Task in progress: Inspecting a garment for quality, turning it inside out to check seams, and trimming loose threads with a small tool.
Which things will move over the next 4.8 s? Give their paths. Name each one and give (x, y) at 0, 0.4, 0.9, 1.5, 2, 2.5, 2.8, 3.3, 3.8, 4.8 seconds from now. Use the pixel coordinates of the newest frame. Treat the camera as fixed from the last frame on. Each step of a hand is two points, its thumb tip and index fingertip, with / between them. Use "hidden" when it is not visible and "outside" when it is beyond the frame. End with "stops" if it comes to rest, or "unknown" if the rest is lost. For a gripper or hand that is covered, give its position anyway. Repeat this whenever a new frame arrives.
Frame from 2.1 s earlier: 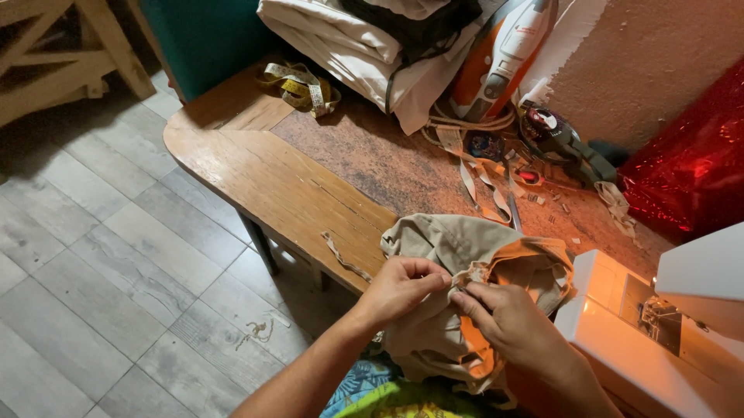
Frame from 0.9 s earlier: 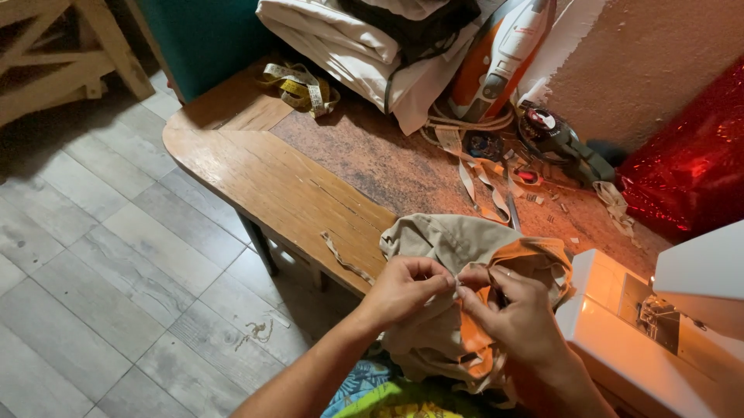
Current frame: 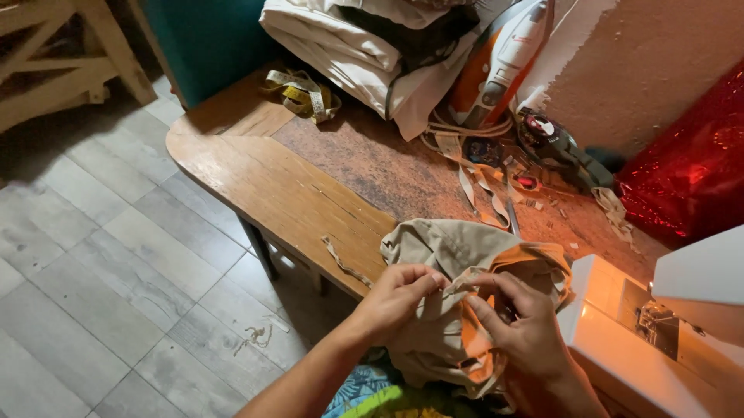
small dark thread snips: (503, 308) (491, 316) (506, 330) (492, 289) (475, 287) (461, 285) (454, 285) (471, 282) (494, 292) (483, 326)
left hand: (441, 277)/(446, 293) (451, 301)/(453, 297) (465, 306)/(463, 305) (458, 283)/(450, 294) (443, 284)/(436, 287) (419, 308)/(416, 300) (419, 301)/(389, 311) (432, 316)/(415, 295) (440, 297)/(432, 295) (462, 320)/(450, 327)
right hand: (468, 299)/(464, 282) (457, 307)/(462, 303) (483, 316)/(473, 317) (468, 293)/(453, 295) (494, 271)/(501, 260) (450, 290)/(429, 273) (454, 297)/(447, 288) (449, 290)/(440, 279) (473, 299)/(461, 284) (465, 318)/(454, 304)

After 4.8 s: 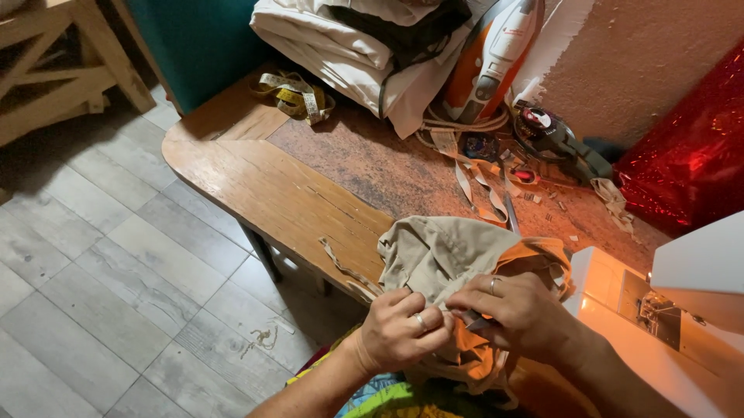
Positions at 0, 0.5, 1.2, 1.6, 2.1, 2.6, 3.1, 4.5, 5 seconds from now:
beige and orange garment: (458, 290) (460, 293) (455, 297) (454, 297) (446, 298) (444, 299) (445, 298) (452, 298) (453, 300)
small dark thread snips: (477, 322) (492, 321) (469, 309) (457, 303) (457, 278) (481, 293) (463, 303) (477, 306) (487, 305)
left hand: (453, 316)/(443, 324) (456, 302)/(449, 307) (412, 305)/(412, 304) (412, 321)/(414, 306) (390, 308)/(364, 328) (424, 300)/(425, 297) (428, 299)/(427, 291) (429, 299)/(419, 303) (438, 314)/(432, 297)
right hand: (459, 314)/(448, 300) (474, 319)/(465, 328) (500, 286)/(504, 281) (445, 315)/(418, 285) (444, 280)/(457, 287) (443, 288)/(436, 272) (437, 293)/(433, 279) (470, 310)/(465, 284) (476, 286)/(467, 290)

